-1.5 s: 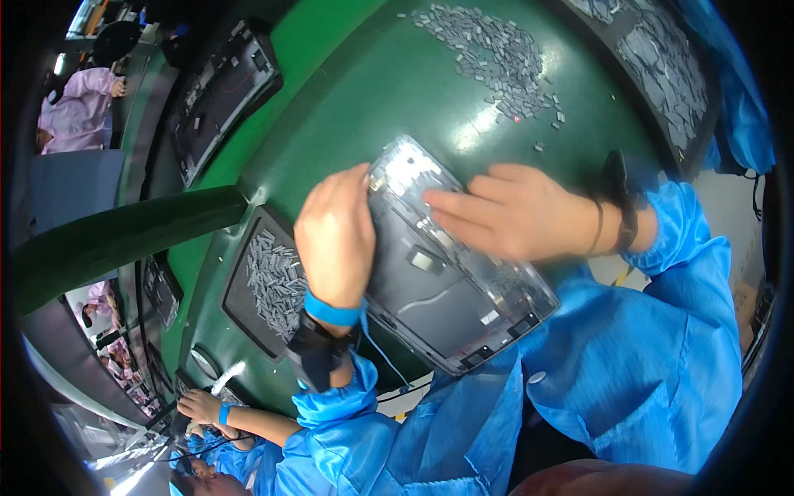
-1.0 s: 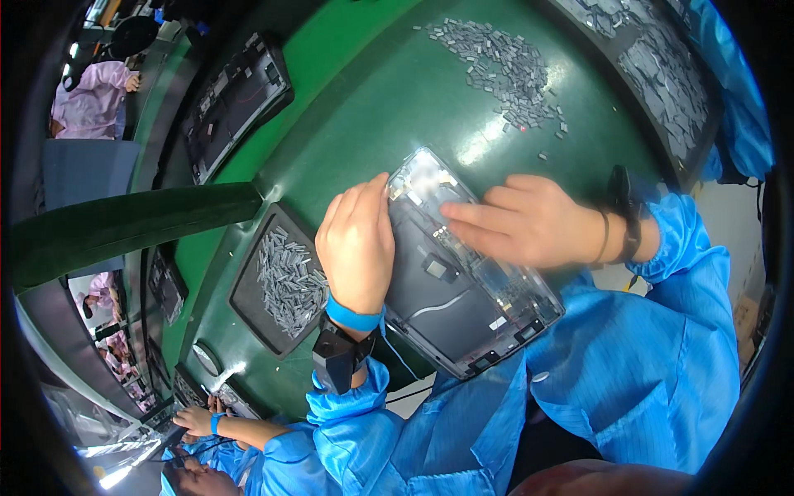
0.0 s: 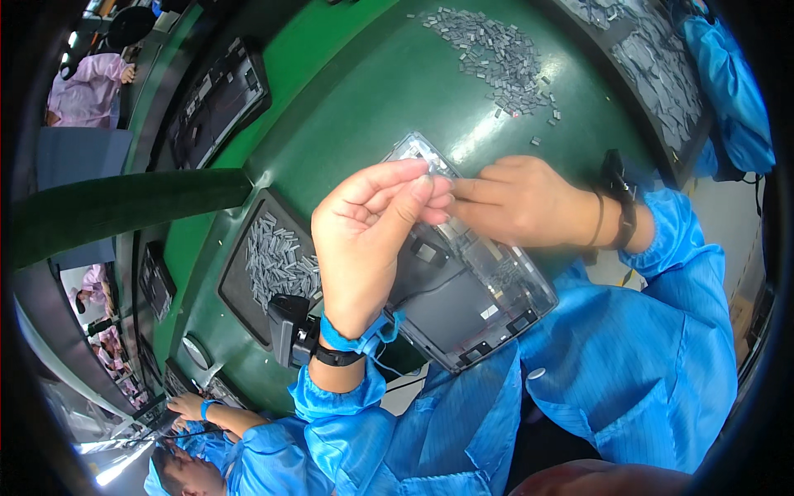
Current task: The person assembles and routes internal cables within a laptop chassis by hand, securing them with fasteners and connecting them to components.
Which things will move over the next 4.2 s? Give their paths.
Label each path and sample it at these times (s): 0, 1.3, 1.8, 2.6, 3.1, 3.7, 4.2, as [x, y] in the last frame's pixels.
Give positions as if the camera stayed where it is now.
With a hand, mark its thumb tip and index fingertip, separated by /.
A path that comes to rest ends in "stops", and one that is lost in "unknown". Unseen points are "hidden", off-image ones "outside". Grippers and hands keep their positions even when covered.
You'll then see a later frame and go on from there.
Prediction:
small gray adhesive strip: hidden hidden hidden [344, 264] [380, 265] [381, 160] hidden
left hand: [420, 185]/[423, 163] [331, 218]/[332, 201] [314, 270]/[309, 255] [337, 269]/[328, 268] [367, 279]/[366, 250] [369, 171]/[371, 152] [380, 162]/[376, 149]
right hand: [479, 216]/[456, 204] [501, 107]/[497, 101] [492, 138]/[488, 132] [368, 278]/[384, 258] [400, 266]/[405, 259] [400, 156]/[399, 142] [429, 148]/[430, 139]

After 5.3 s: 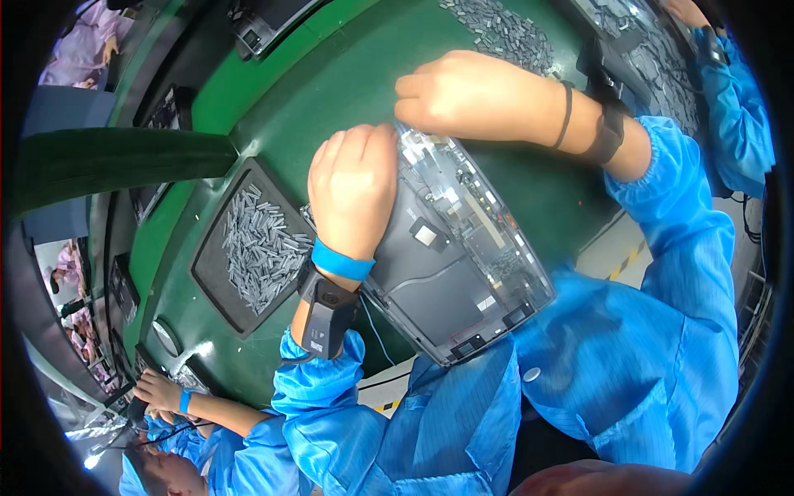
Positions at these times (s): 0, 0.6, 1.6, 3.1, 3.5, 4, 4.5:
small gray adhesive strip: hidden hidden [432, 171] [454, 220] [455, 223] stops
left hand: [388, 143]/[386, 131] [389, 136]/[383, 130] [431, 171]/[450, 182] [452, 230]/[458, 206] [454, 232]/[462, 213] unknown
right hand: [427, 119]/[428, 112] [437, 132]/[437, 122] [494, 219]/[487, 213] [495, 215]/[489, 211] [494, 219]/[489, 215] [494, 224]/[490, 218] [492, 226]/[486, 219]

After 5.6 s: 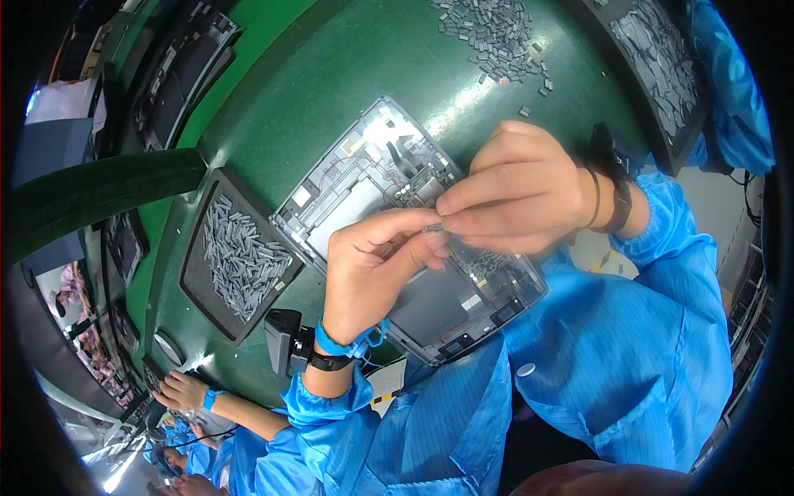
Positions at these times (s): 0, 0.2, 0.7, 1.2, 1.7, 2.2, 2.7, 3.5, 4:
small gray adhesive strip: [433, 228] [431, 228] [434, 228] [430, 232] [440, 231] [446, 230] [445, 231] [422, 221] [376, 203]
left hand: [435, 237]/[440, 219] [433, 236]/[439, 216] [432, 239]/[439, 211] [429, 236]/[433, 214] [429, 235]/[430, 216] [429, 234]/[434, 215] [433, 238]/[436, 216] [422, 230]/[408, 210] [386, 208]/[372, 180]
right hand: [470, 227]/[461, 222] [470, 226]/[459, 216] [471, 225]/[472, 212] [469, 224]/[468, 197] [460, 224]/[458, 212] [464, 229]/[473, 224] [465, 230]/[473, 227] [461, 213]/[452, 209] [462, 138]/[455, 129]

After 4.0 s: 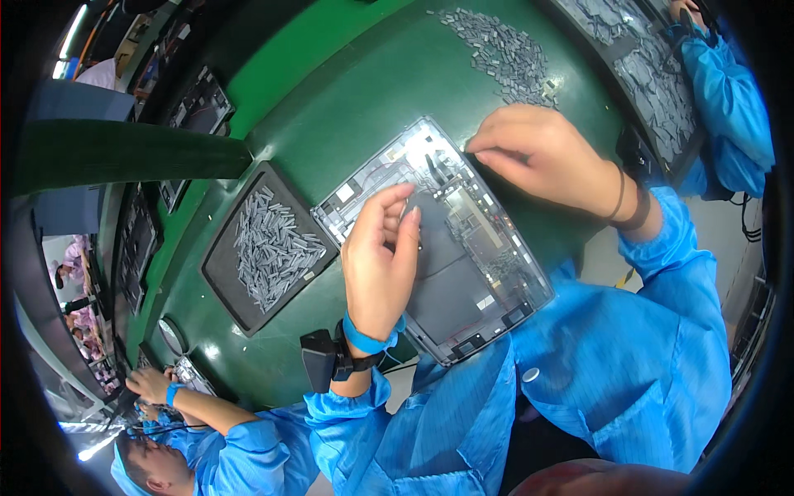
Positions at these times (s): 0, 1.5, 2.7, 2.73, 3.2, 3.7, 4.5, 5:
open gray laptop chassis with foam pad: hidden [134, 249] [143, 250] [141, 255] [142, 256] [136, 253] [126, 258] [180, 296]
left hand: [415, 213]/[405, 188] [211, 150]/[195, 153] [153, 248]/[163, 263] [155, 250]/[162, 264] [152, 261]/[156, 262] [143, 264]/[143, 263] [135, 261]/[138, 259] [198, 336]/[201, 322]
right hand: [484, 157]/[479, 149] [475, 140]/[453, 128] [489, 141]/[476, 138] [487, 141]/[474, 138] [479, 133]/[470, 131] [464, 139]/[453, 133] outside outside

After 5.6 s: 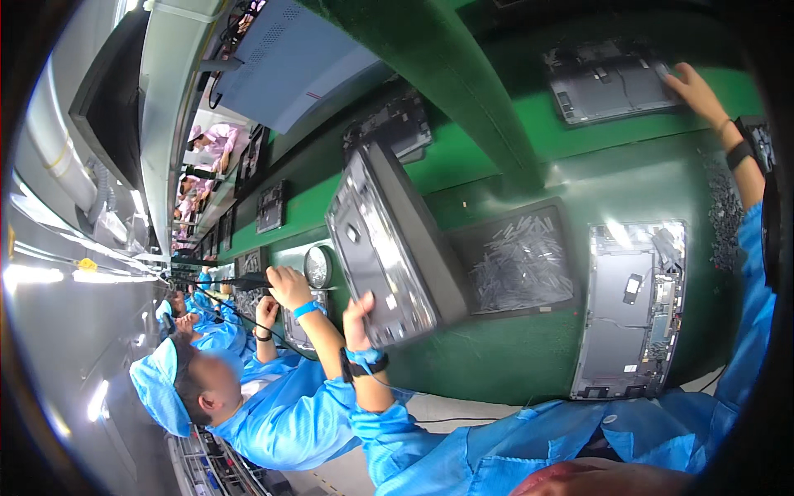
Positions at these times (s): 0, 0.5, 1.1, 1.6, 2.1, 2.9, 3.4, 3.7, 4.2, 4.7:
open gray laptop chassis: [631, 309] [631, 309] [631, 309] [631, 309] [631, 309] [631, 309] [631, 309] [631, 309] [631, 309] [645, 283]
open gray laptop chassis with foam pad: [382, 248] [397, 113] [437, 98] [514, 92] stops
open gray laptop chassis: [388, 128] [388, 128] [388, 128] [371, 137] [349, 150] [467, 347] hidden hidden hidden hidden
open gray laptop chassis: [612, 83] [595, 81] [653, 86] [652, 89] hidden [699, 377] [487, 310] [526, 341] [523, 312] [537, 326]
left hand: [369, 295]/[375, 280] [446, 108]/[442, 109] [517, 91]/[531, 94] [372, 146]/[367, 172] [286, 249]/[278, 235] [420, 360]/[433, 356] [292, 272]/[285, 271] [501, 389]/[518, 354] [516, 372]/[534, 336] [512, 372]/[536, 348]
right hand: [669, 75]/[676, 69] [646, 70]/[656, 76] [708, 72]/[703, 77] [711, 80]/[701, 80] [765, 189]/[752, 176] [695, 390]/[701, 334] [570, 440]/[596, 383] [565, 430]/[585, 375] [625, 446]/[634, 387] [667, 338]/[677, 326]

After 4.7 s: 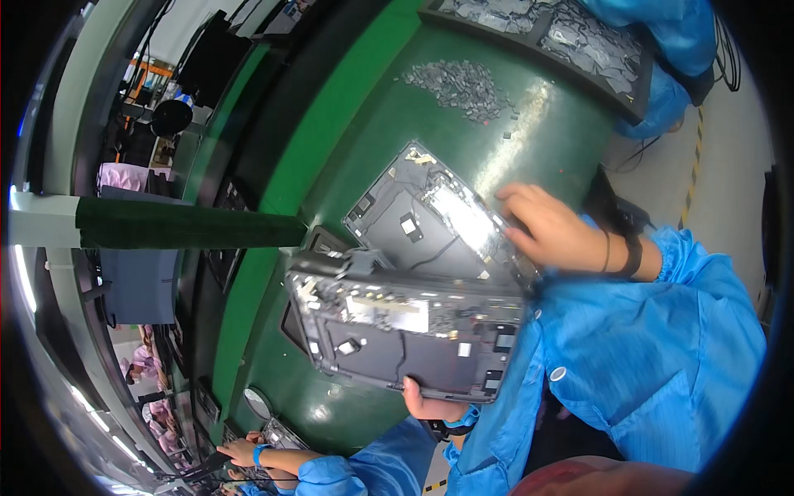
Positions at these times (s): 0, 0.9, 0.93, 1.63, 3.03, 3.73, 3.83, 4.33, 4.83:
open gray laptop chassis: [437, 226] [535, 55] [538, 52] [545, 58] [542, 65] [542, 59] [545, 58] [540, 64] [539, 64]
open gray laptop chassis: [403, 332] [417, 300] [419, 299] [424, 305] [430, 298] [430, 291] stops
left hand: [403, 382]/[412, 349] [398, 352]/[399, 321] [397, 352]/[397, 322] [395, 356]/[384, 327] [405, 351]/[389, 325] [409, 343]/[389, 319] [410, 343]/[390, 318] [410, 341]/[388, 314] [409, 341]/[389, 312]
right hand: [511, 234]/[510, 216] [593, 38]/[574, 31] [596, 40]/[577, 34] [576, 30]/[562, 12] [561, 24]/[550, 6] [571, 29]/[563, 14] [573, 26]/[568, 15] [531, 3]/outside [523, 1]/outside

